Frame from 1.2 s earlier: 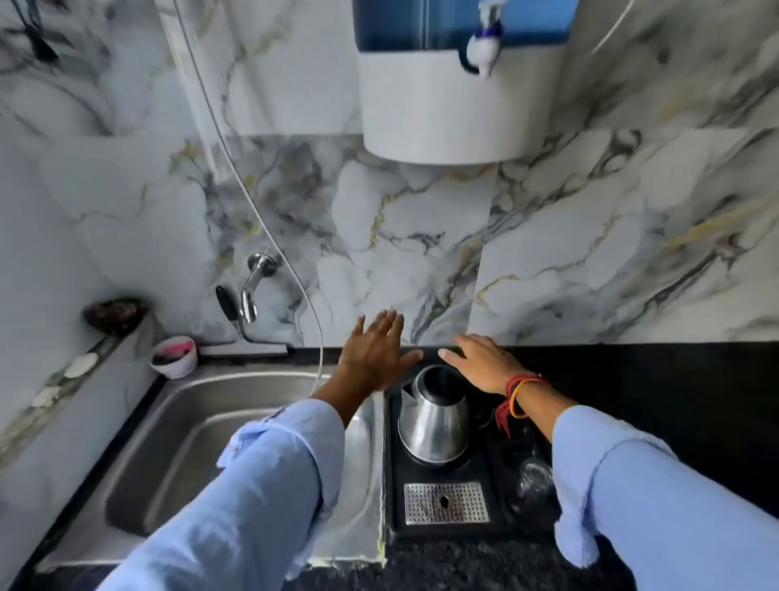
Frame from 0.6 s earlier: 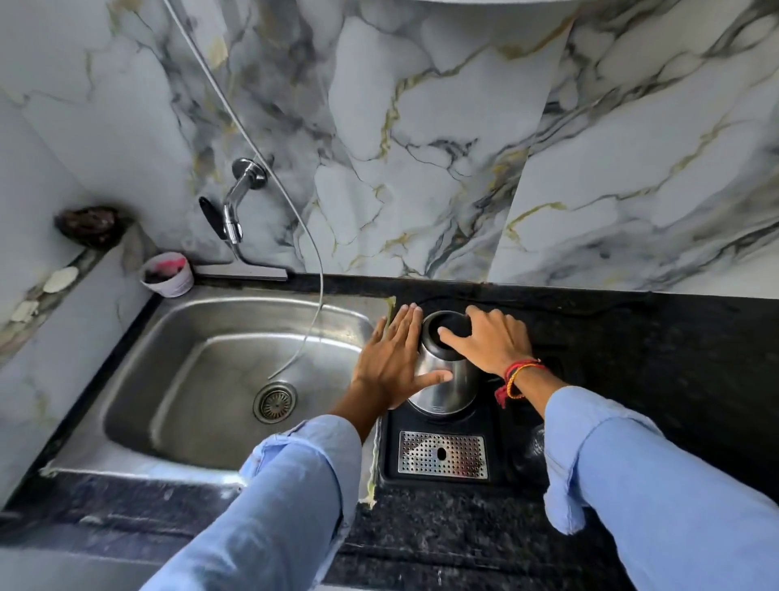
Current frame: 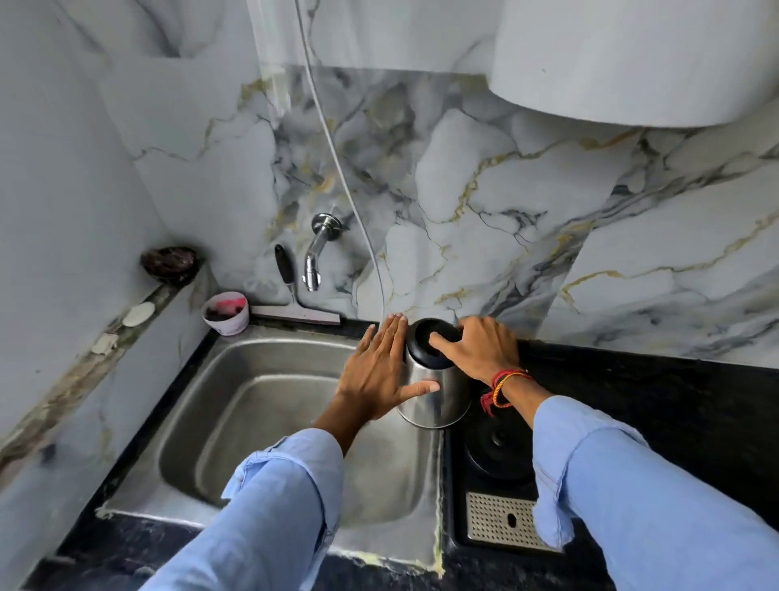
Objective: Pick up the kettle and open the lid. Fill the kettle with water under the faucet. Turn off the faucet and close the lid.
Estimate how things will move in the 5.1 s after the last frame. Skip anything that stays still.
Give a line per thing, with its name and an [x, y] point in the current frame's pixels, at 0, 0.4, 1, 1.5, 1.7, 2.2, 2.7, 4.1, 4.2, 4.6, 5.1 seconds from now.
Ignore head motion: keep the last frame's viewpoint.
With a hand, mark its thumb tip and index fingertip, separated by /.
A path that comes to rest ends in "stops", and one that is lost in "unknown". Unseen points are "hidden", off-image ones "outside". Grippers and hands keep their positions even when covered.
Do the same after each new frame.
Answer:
stainless steel electric kettle with black lid: [436, 375] [325, 360] [300, 334] [298, 325] [301, 324] [304, 325] [304, 326] [300, 322] [298, 322] [296, 321] [322, 339]
left hand: [436, 383]/[401, 318] [320, 358]/[302, 310] [322, 277]/[307, 287] [315, 289]/[314, 285] [307, 324]/[297, 286] [310, 328]/[292, 286] [312, 328]/[294, 285] [303, 319]/[291, 283] [302, 294]/[292, 275] [322, 274]/[303, 276] [323, 289]/[326, 302]
right hand: [429, 337]/[459, 347] [376, 327]/[379, 320] [339, 285]/[343, 313] [337, 275]/[343, 307] [342, 277]/[342, 305] [345, 276]/[346, 304] [346, 275]/[347, 304] [341, 271]/[346, 303] [340, 272]/[345, 301] [342, 276]/[341, 299] [361, 293]/[365, 319]

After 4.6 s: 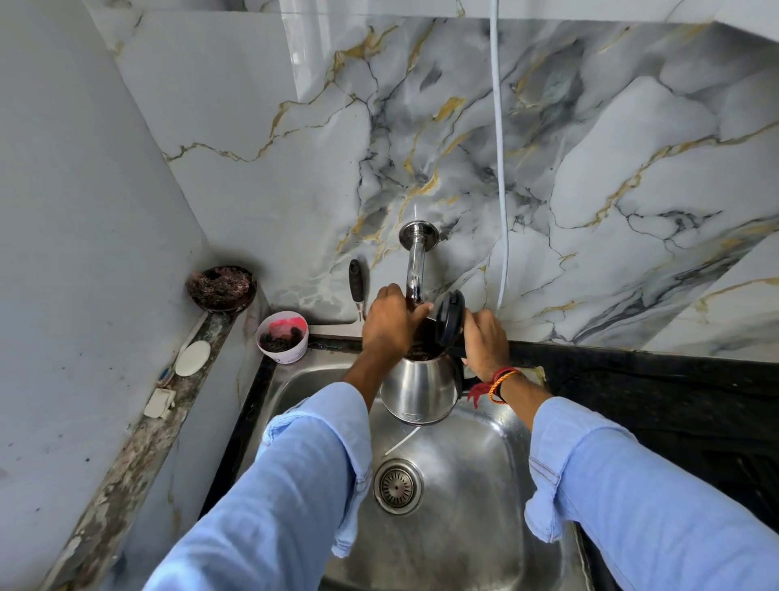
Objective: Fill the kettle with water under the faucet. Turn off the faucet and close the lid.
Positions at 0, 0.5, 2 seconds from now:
stainless steel electric kettle with black lid: [420, 377] [456, 398] [742, 509]
left hand: [429, 303]/[399, 304] [448, 330]/[440, 341] outside/[692, 418]
right hand: [462, 307]/[462, 338] [486, 328]/[486, 357] [759, 427]/outside

